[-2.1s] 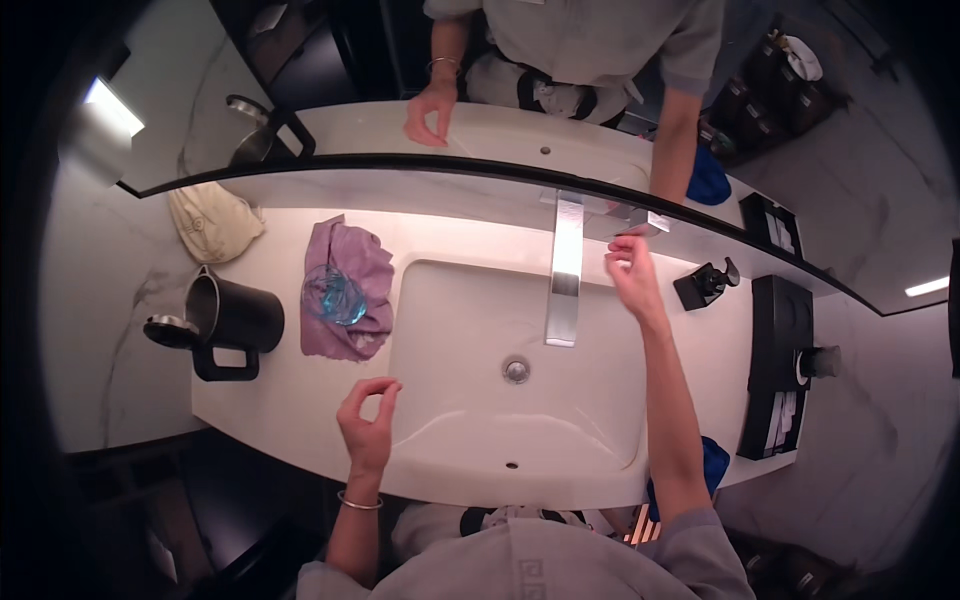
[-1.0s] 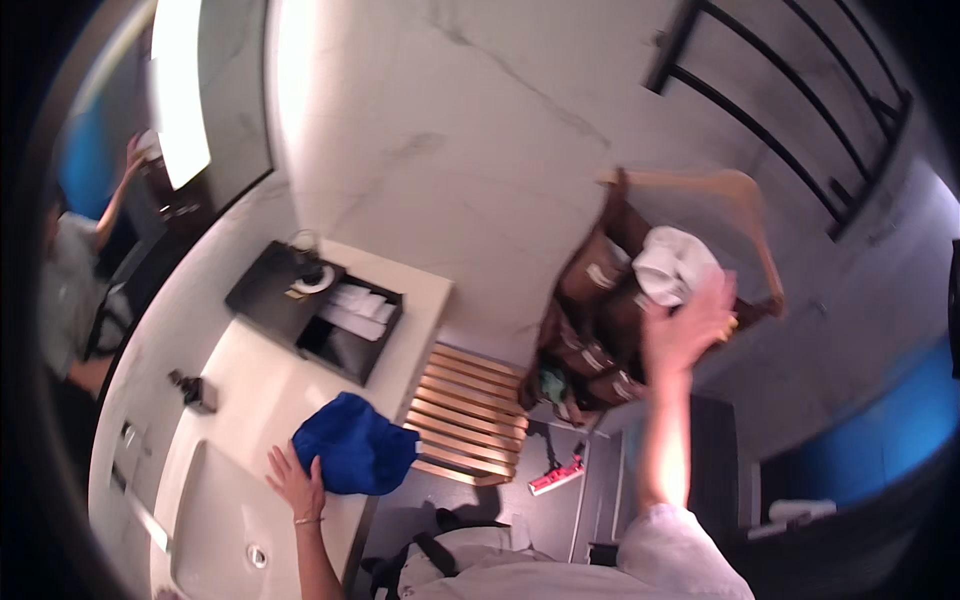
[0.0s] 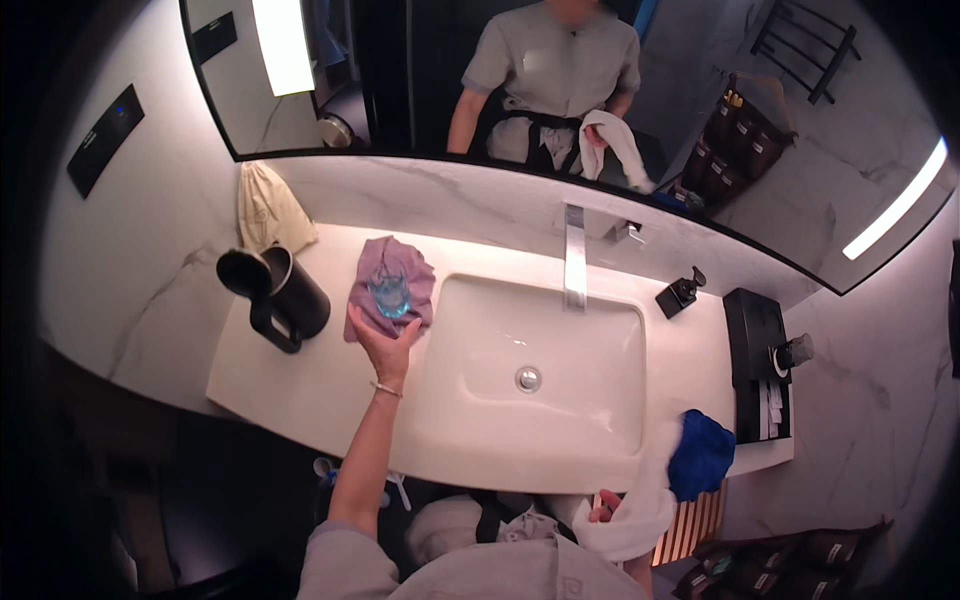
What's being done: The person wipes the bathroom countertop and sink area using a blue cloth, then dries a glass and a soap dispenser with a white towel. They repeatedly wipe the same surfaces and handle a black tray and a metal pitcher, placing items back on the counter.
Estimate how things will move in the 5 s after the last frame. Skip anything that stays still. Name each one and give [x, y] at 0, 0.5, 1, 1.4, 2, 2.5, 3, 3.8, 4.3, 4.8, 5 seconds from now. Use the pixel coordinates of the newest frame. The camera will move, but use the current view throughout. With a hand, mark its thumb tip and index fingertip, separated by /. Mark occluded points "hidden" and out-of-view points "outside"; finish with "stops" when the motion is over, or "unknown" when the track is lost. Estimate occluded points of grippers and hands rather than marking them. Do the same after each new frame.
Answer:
white towel: [638, 510] [699, 520] [652, 543] [742, 575] outside [683, 571] [701, 555] [722, 462] [728, 406] [749, 409] [747, 401]
blue-tinted drinking glass: [390, 294] [477, 367] [645, 531] [813, 532] outside outside [744, 575] [750, 485] [751, 428] [766, 431] [761, 419]
left hand: [420, 323]/[359, 302] [479, 396]/[469, 342] [627, 534]/[670, 505] [644, 588]/[669, 584] [659, 483]/[676, 493] [696, 527]/[709, 523] [709, 549]/[726, 531] [724, 459]/[736, 430] [715, 431]/[729, 403] [729, 419]/[739, 396] [732, 416]/[742, 393]
right hand: [596, 508]/[600, 493] [601, 502]/[615, 481] [617, 563]/[622, 528] [798, 556]/[802, 516] outside outside [740, 558]/[726, 532] [753, 485]/[738, 463] [750, 438]/[738, 425] [757, 440]/[760, 417] [770, 426]/[754, 416]

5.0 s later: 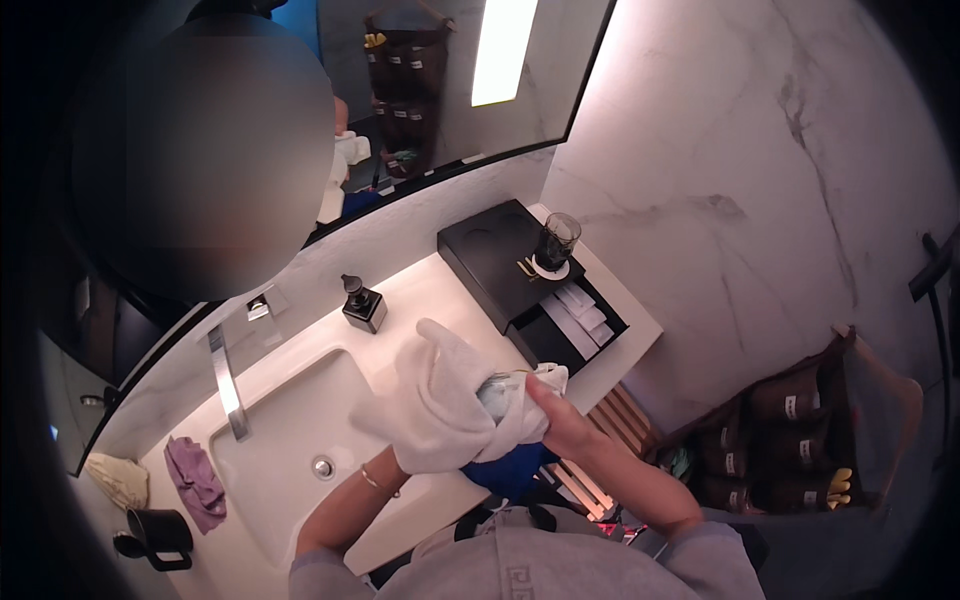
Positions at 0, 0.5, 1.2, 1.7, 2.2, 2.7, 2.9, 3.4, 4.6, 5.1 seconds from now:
white towel: [450, 405] [455, 405] [436, 397] [471, 387] [530, 461] [543, 410] [583, 411] [532, 453] [469, 442] [478, 433]
blue-tinted drinking glass: [506, 396] [532, 397] [526, 392] [528, 400] [544, 437] [542, 437] [553, 433] [530, 276] [517, 272] [517, 272]
black soap dispenser: [363, 306] [363, 306] [363, 306] [363, 306] [363, 306] [363, 306] [363, 306] [363, 306] [376, 310] [383, 313]
left hand: [470, 413]/[471, 375] [469, 412]/[473, 370] [463, 409]/[471, 372] [478, 416]/[482, 383] [522, 380]/[539, 400] [545, 471]/[540, 398] [568, 471]/[546, 397] [547, 309]/[514, 264] [396, 328]/[362, 298] [391, 340]/[372, 297]
right hand: [515, 404]/[499, 394] [513, 417]/[507, 391] [526, 400]/[506, 377] [566, 373]/[514, 376] [584, 404]/[534, 414] [549, 420]/[557, 398] [615, 412]/[612, 371] [602, 414]/[592, 399] [464, 395]/[468, 369] [385, 310]/[382, 297]

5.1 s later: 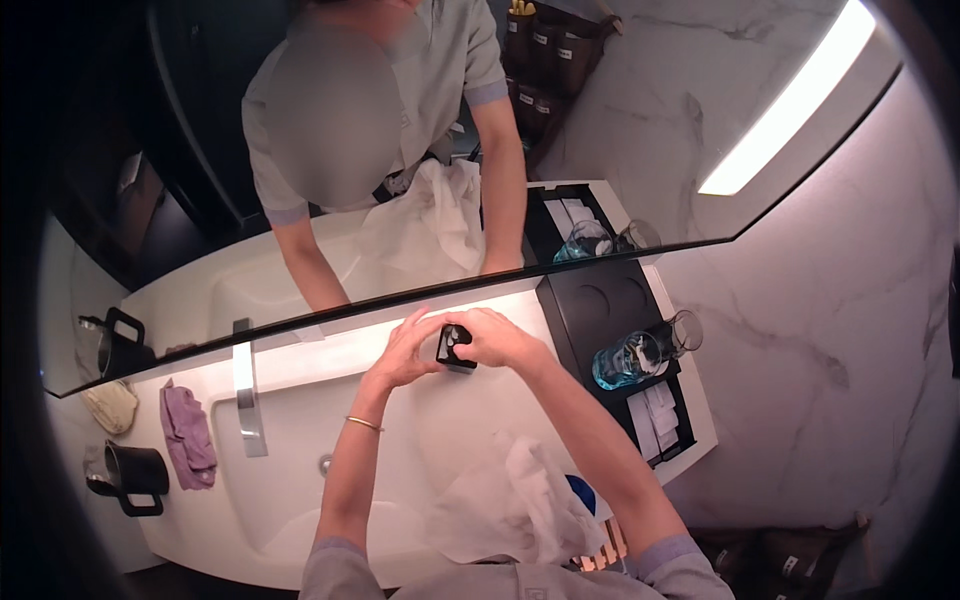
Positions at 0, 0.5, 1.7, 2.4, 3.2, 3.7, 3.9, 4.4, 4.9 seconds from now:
white towel: [510, 502] [510, 502] outside [813, 586] [818, 570] hidden hidden hidden hidden
black soap dispenser: [456, 346] [466, 318] [456, 312] stops
blue cloth: [581, 493] [581, 493] [581, 493] [524, 504] [527, 515] outside [261, 590] [196, 437] [211, 408]
purple cloth: [187, 435] [187, 435] [187, 435] [187, 435] [187, 435] [187, 435] [187, 435] [186, 515] [184, 425]
left hand: [453, 372]/[447, 319] [467, 344]/[455, 304] [615, 591]/[634, 573] [539, 516]/[551, 480] [535, 505]/[542, 492] [285, 520]/[255, 505] [200, 445]/[176, 428] [147, 480]/[149, 483] [134, 494]/[117, 497]
right hand: [460, 346]/[459, 326] [462, 317]/[472, 307] outside outside [808, 581]/[815, 579] [425, 598]/[415, 555] [271, 588]/[247, 542] [200, 430]/[191, 416] [227, 392]/[225, 383]

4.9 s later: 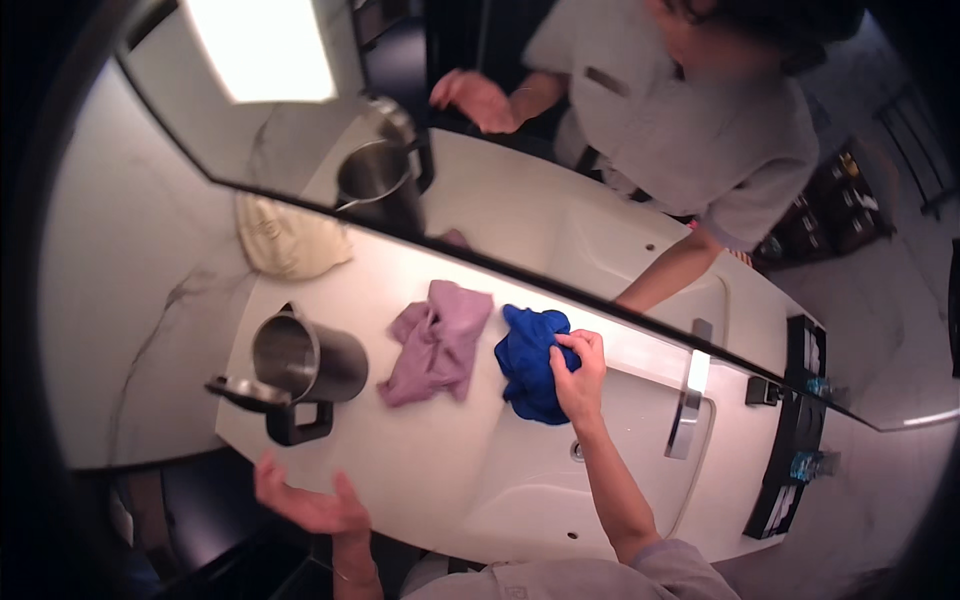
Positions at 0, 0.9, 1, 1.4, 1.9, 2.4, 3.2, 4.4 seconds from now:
blue cloth: [535, 363] [348, 493] [365, 495] [390, 412] [656, 550] [718, 520] stops
black metal kettle: [309, 367] [206, 512] [214, 494] [398, 525] [522, 520] [611, 548] [644, 533] [583, 518]
left hand: [340, 457]/[280, 451] [208, 586]/[233, 588] [211, 565]/[244, 574] [353, 557]/[347, 544] [472, 549]/[461, 525] [546, 512]/[548, 540] [581, 511]/[583, 537] [567, 565]/[581, 565]
right hand: [556, 351]/[561, 340] [312, 496]/[286, 480] [361, 487]/[334, 464] [410, 458]/[387, 444] [660, 542]/[659, 527] [694, 530]/[694, 511] [697, 534]/[685, 514] outside

